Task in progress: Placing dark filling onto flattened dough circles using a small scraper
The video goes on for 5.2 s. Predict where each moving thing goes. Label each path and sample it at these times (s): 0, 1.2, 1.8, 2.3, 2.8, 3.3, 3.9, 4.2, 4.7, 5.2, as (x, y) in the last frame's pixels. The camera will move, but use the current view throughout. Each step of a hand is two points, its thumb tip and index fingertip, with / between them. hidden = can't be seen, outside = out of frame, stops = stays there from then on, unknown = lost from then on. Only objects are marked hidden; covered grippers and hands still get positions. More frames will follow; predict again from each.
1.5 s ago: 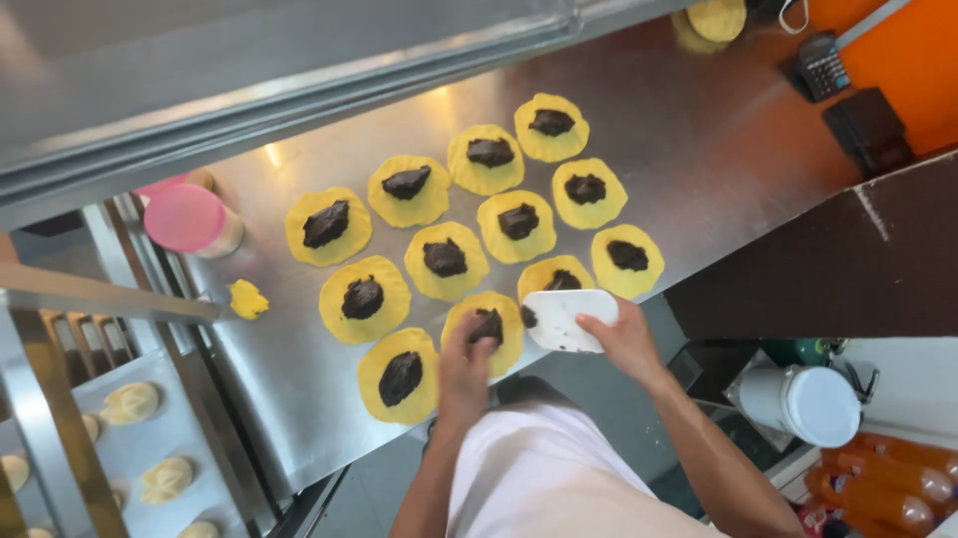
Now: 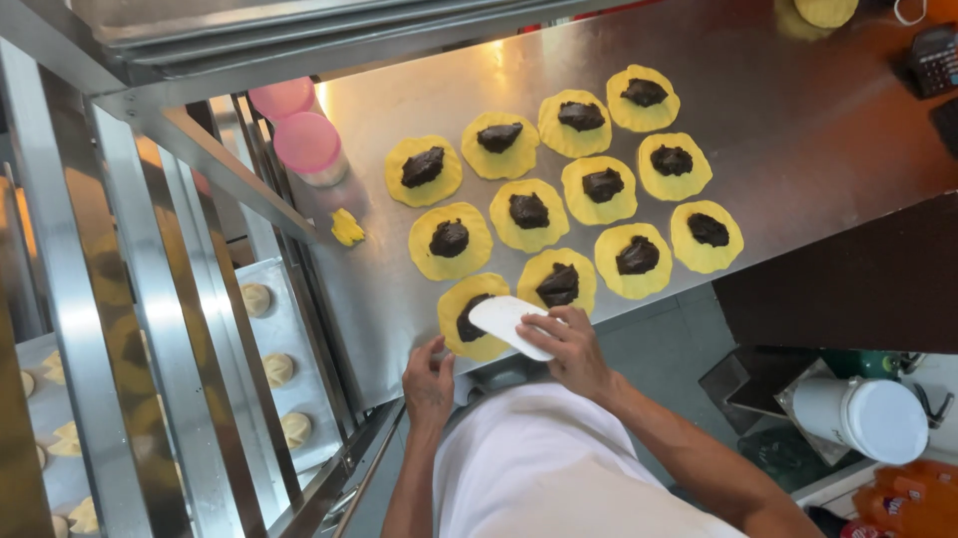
white plastic dough scraper: (513, 324) (783, 133) (634, 127) (569, 141) (634, 93) (597, 92) (573, 193) (551, 208) (540, 208) (565, 202)
left hand: (450, 356)/(443, 336) (568, 228)/(564, 229) (527, 245)/(518, 237) (410, 261)/(405, 254) (567, 162)/(559, 153) (466, 164)/(460, 157) (504, 226)/(498, 216) (514, 234)/(507, 216) (516, 232)/(508, 213) (516, 243)/(500, 219)
right hand: (558, 332)/(520, 329) (796, 135)/(799, 129) (645, 121)/(647, 112) (574, 142)/(587, 135) (641, 84)/(655, 73) (627, 90)/(638, 84) (578, 196)/(584, 182) (558, 211)/(562, 203) (545, 205)/(550, 197) (566, 203)/(570, 191)

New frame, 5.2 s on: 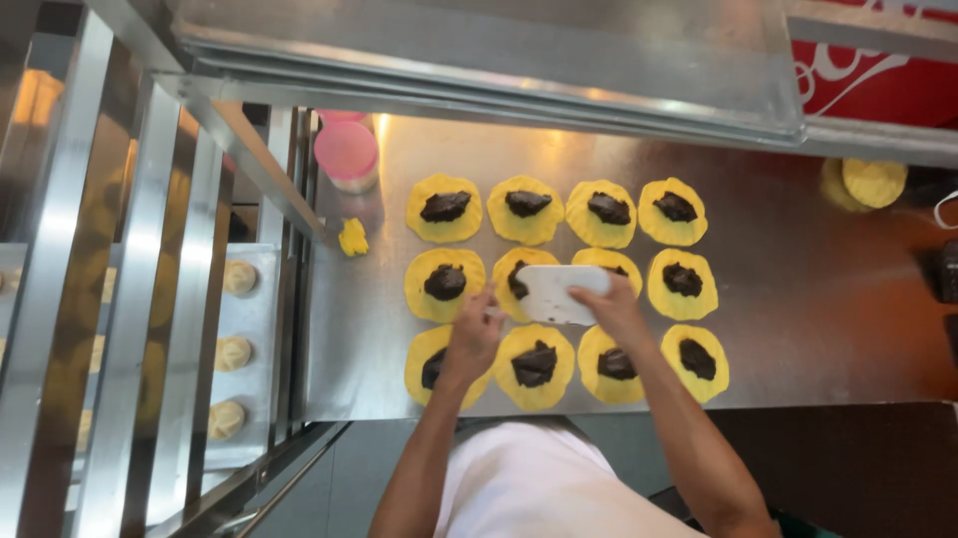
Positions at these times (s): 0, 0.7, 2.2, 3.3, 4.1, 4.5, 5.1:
white plastic dough scraper: (563, 293) (472, 377) (812, 381) (700, 281) (652, 283) (514, 272) (518, 259)
left hand: (504, 314)/(497, 285) (398, 400)/(389, 375) (658, 371)/(652, 355) (661, 310)/(650, 288) (518, 409)/(497, 388) (406, 403)/(390, 384) (369, 398)/(364, 376)
right hand: (562, 294)/(571, 283) (501, 381)/(476, 377) (825, 387)/(825, 384) (708, 288)/(706, 278) (668, 285)/(664, 272) (527, 276)/(524, 262) (532, 266)/(533, 250)

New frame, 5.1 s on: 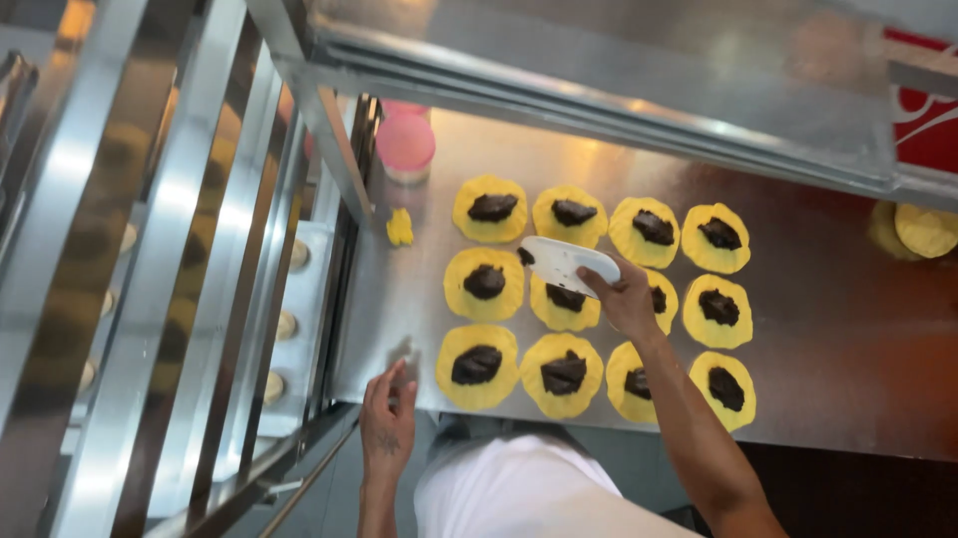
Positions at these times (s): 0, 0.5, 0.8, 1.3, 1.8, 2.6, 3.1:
white plastic dough scraper: (569, 265) (513, 365) (599, 343) (821, 351) (837, 344) (689, 391) (852, 525)
left hand: (409, 383)/(403, 361) (413, 397)/(406, 375) (429, 383)/(419, 362) (556, 420)/(540, 399) (578, 419)/(563, 400) (540, 347)/(539, 329) (646, 401)/(657, 393)
right hand: (583, 273)/(584, 257) (546, 368)/(517, 366) (611, 357)/(610, 343) (835, 364)/(839, 350) (853, 357)/(854, 344) (702, 430)/(699, 411) outside

